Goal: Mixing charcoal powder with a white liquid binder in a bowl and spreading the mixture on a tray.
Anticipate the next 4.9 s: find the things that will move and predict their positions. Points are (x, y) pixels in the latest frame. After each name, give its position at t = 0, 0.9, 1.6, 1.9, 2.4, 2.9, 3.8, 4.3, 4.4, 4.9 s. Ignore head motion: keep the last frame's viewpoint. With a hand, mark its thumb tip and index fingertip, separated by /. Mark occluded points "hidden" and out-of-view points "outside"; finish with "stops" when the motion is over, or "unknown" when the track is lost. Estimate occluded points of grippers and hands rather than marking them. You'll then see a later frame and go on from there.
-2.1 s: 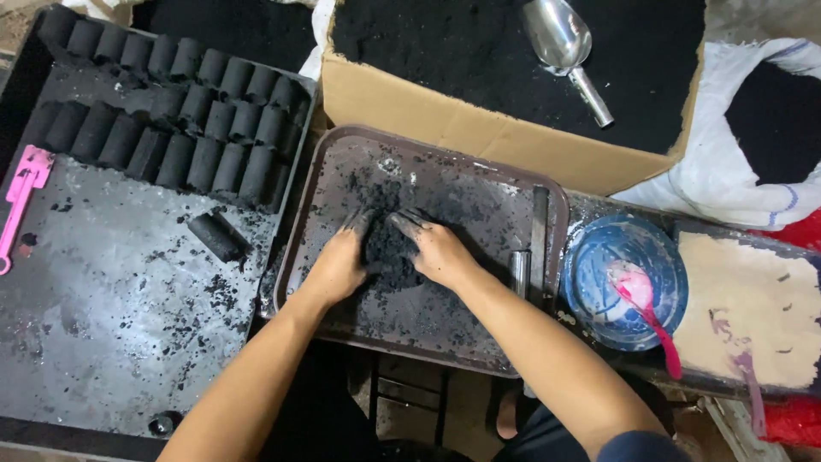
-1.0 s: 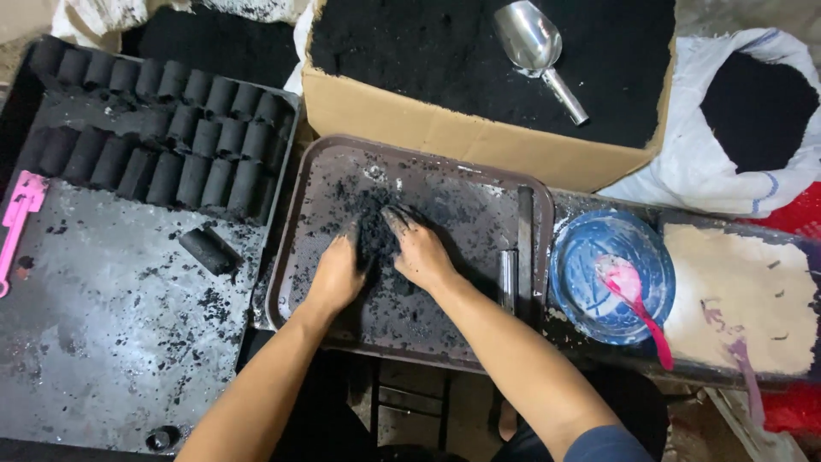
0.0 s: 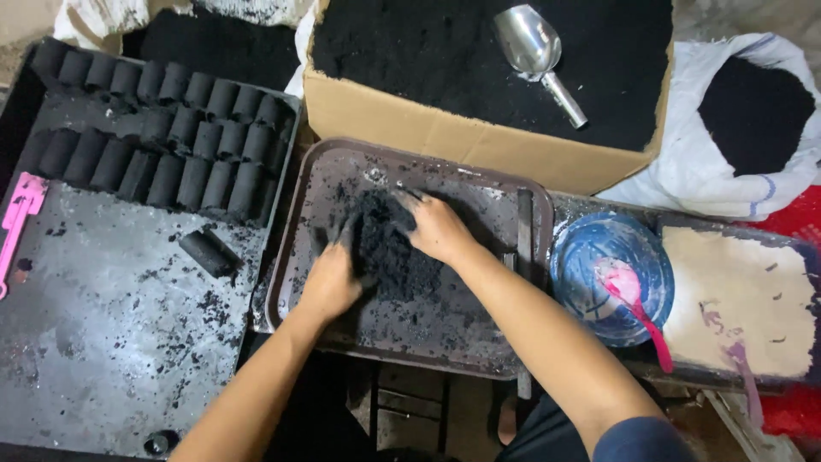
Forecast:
damp black charcoal mixture: (385, 246) (377, 247) (380, 238) (386, 239) (385, 243) (390, 250) (393, 226) (381, 236) (383, 241) (388, 250)
left hand: (355, 282)/(352, 246) (359, 300)/(375, 258) (368, 277)/(366, 227) (355, 304)/(348, 268) (376, 290)/(370, 258) (365, 273)/(376, 228) (377, 290)/(379, 260) (360, 319)/(346, 294) (371, 306)/(354, 281) (363, 280)/(368, 238)
right hand: (406, 228)/(396, 193) (397, 245)/(382, 214) (410, 258)/(406, 246) (426, 268)/(422, 237) (355, 217)/(354, 193) (420, 259)/(395, 237) (413, 254)/(444, 240) (395, 203)/(414, 180) (373, 213)/(380, 190) (402, 268)/(384, 230)

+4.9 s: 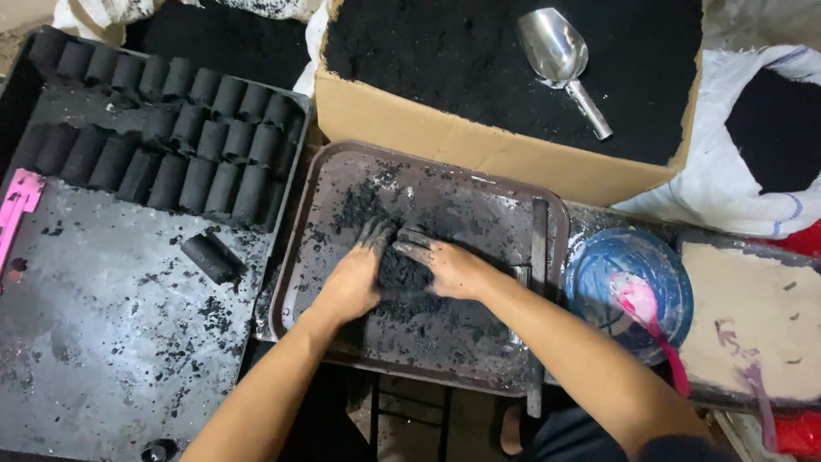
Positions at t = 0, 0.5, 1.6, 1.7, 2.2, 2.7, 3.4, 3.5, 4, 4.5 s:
left hand: (370, 294)/(376, 249) (393, 262)/(397, 217) (356, 266)/(348, 250) (370, 248)/(356, 249) (379, 280)/(381, 246) (367, 273)/(377, 230) (354, 257)/(357, 246) (365, 264)/(368, 229) (357, 267)/(357, 243) (353, 256)/(357, 240)
right hand: (413, 284)/(395, 243) (401, 258)/(400, 212) (369, 217)/(360, 218) (402, 198)/(392, 197) (396, 294)/(392, 239) (407, 263)/(398, 221) (410, 261)/(411, 233) (413, 263)/(419, 229) (415, 256)/(410, 235) (419, 255)/(407, 235)

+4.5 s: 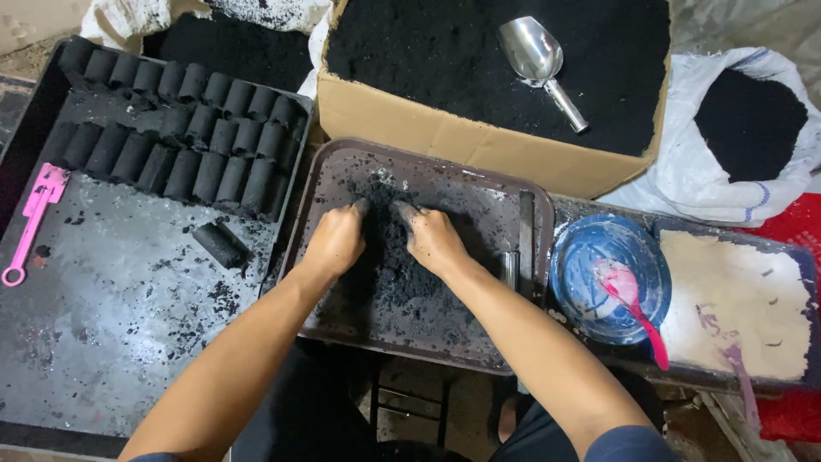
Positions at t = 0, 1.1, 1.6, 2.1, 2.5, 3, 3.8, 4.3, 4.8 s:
damp black charcoal mixture: (387, 244) (372, 248) (369, 243) (372, 233) (372, 223) (366, 236) (360, 240) (366, 238) (396, 238)
left hand: (353, 235)/(357, 222) (362, 287)/(363, 273) (365, 289)/(350, 242) (353, 294)/(346, 274) (366, 271)/(361, 228) (334, 299)/(353, 275) (331, 302)/(347, 265) (338, 300)/(354, 268) (362, 266)/(360, 185)
right hand: (413, 231)/(402, 214) (350, 257)/(351, 216) (392, 252)/(377, 221) (379, 272)/(388, 215) (366, 232)/(388, 201) (353, 278)/(355, 230) (368, 276)/(371, 231) (383, 256)/(380, 224) (398, 222)/(430, 200)

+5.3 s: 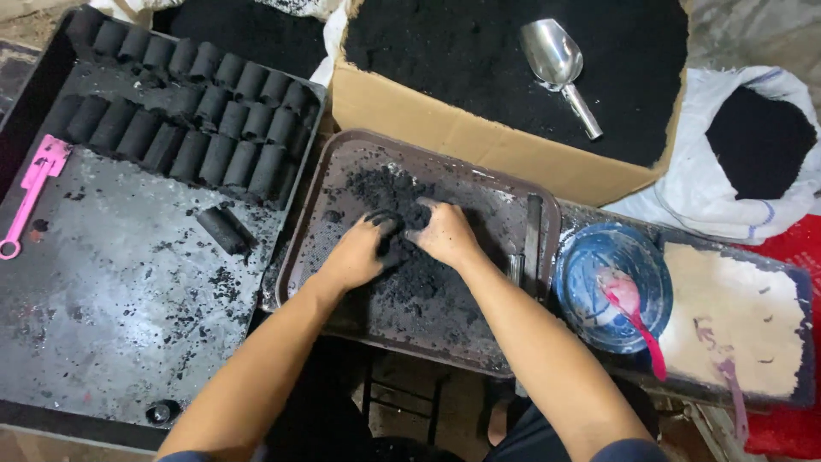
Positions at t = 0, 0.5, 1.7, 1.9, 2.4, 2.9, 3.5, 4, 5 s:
left hand: (391, 253)/(399, 230) (369, 203)/(372, 187) (436, 233)/(424, 222) (434, 236)/(427, 226) (372, 208)/(371, 225) (376, 210)/(380, 223) (371, 225)/(379, 219) (382, 261)/(369, 224) (364, 280)/(368, 231)
right hand: (408, 234)/(414, 221) (399, 235)/(398, 210) (424, 209)/(422, 208) (421, 215)/(414, 220) (418, 207)/(421, 205) (407, 206)/(415, 205) (418, 228)/(404, 210) (364, 203)/(361, 184) (390, 246)/(384, 205)

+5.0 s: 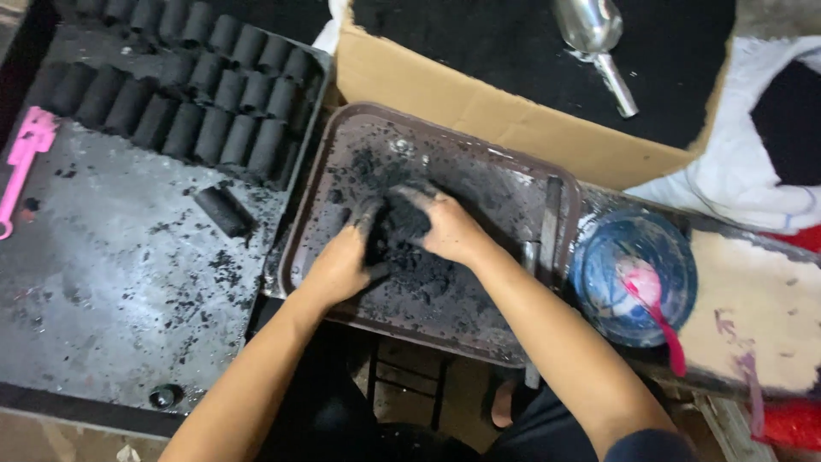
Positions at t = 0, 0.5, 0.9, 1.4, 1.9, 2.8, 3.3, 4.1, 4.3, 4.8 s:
damp black charcoal mixture: (402, 231) (400, 212) (391, 234) (401, 229) (403, 224) (398, 206) (401, 216) (397, 219) (395, 218) (407, 214)
left hand: (374, 273)/(378, 219) (411, 231)/(391, 174) (369, 274)/(370, 233) (344, 290)/(349, 257) (367, 270)/(370, 234) (368, 254)/(375, 211) (370, 257)/(377, 215) (377, 254)/(374, 209) (376, 253)/(375, 217) (372, 264)/(371, 225)
right hand: (401, 236)/(395, 191) (403, 187)/(423, 170) (362, 183)/(358, 179) (453, 290)/(408, 223) (417, 263)/(412, 200) (406, 207)/(412, 163) (389, 245)/(412, 182) (401, 258)/(391, 205) (416, 246)/(408, 209) (434, 224)/(435, 193)

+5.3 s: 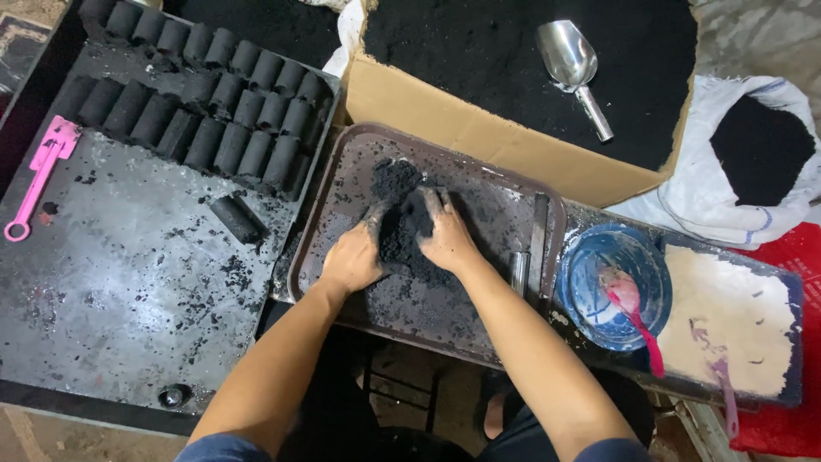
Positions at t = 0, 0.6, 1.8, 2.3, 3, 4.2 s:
left hand: (385, 264)/(382, 225) (378, 260)/(380, 224) (380, 252)/(376, 225) (380, 251)/(375, 228) (370, 253)/(373, 229) (377, 251)/(382, 219)
right hand: (416, 233)/(424, 187) (418, 223)/(408, 192) (405, 228)/(394, 185) (391, 205)/(416, 193) (441, 240)/(441, 229) (387, 218)/(411, 195)

